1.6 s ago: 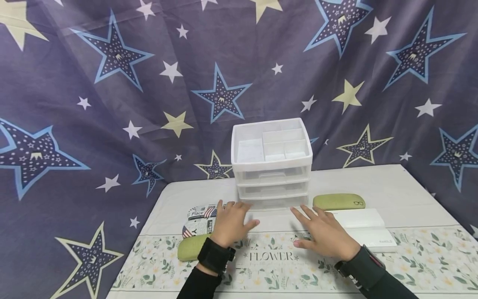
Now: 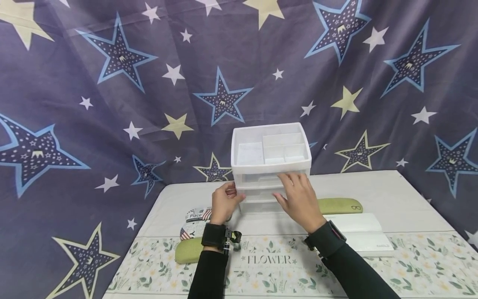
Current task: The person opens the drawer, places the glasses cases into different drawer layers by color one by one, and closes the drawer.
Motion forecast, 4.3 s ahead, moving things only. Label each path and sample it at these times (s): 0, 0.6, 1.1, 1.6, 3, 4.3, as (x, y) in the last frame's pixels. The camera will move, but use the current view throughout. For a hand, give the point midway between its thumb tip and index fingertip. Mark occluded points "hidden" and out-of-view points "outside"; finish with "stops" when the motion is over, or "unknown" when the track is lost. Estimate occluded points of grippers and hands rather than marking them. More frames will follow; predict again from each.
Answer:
left hand: (233, 188) (230, 184) (226, 177) stops
right hand: (267, 183) (262, 178) (262, 177) stops

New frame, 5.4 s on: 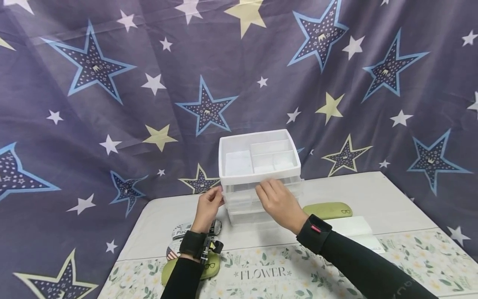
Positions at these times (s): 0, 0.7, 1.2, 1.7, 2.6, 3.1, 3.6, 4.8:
clear plastic drawer: (262, 191) (263, 194) (264, 197) (264, 200) (265, 203) (265, 206) (266, 207) (265, 210)
right hand: (253, 187) (252, 192) (252, 196) (253, 199) (254, 205) (254, 208) (254, 210) (256, 221)

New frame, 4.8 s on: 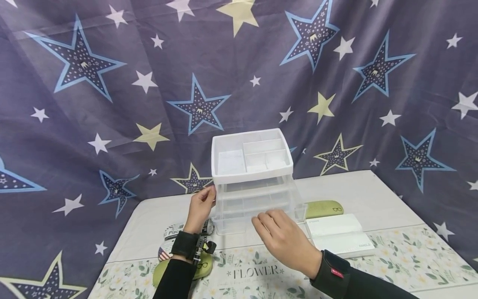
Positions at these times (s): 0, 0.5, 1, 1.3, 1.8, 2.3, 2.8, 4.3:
right hand: (249, 220) (255, 253) (278, 264) (293, 255) (312, 246) (320, 245) (323, 246) (330, 248)

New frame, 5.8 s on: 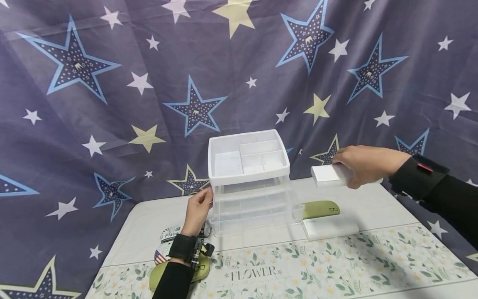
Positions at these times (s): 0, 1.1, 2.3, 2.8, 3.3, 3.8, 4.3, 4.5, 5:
white rectangular glasses case: (338, 174) (299, 170) (266, 177) (259, 183) (258, 190) (259, 195) (260, 199) (260, 200) (261, 203)
right hand: (331, 177) (294, 171) (262, 182) (255, 188) (253, 193) (253, 199) (255, 204) stops

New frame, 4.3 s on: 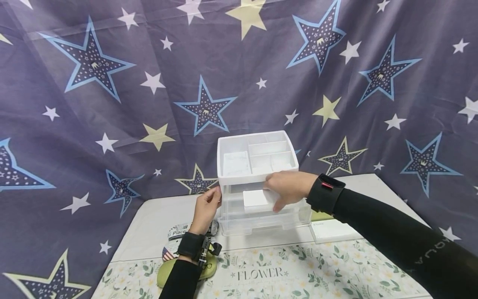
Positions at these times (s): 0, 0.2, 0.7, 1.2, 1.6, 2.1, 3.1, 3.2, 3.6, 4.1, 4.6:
right hand: (263, 204) (264, 206) (263, 206) (271, 203) (276, 206) (278, 204) (276, 198) stops

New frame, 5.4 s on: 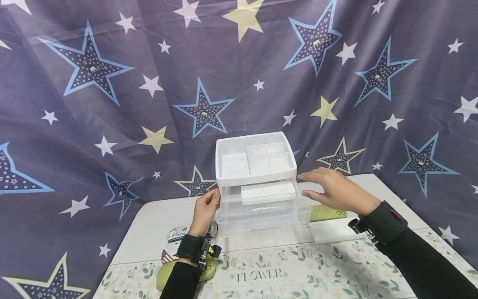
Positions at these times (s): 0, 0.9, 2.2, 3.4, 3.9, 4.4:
white rectangular glasses case: (336, 230) (336, 230) (334, 231) (335, 234) (338, 224) (339, 209)
right hand: (290, 185) (316, 215) (320, 230) (324, 236) (330, 227) (331, 212)

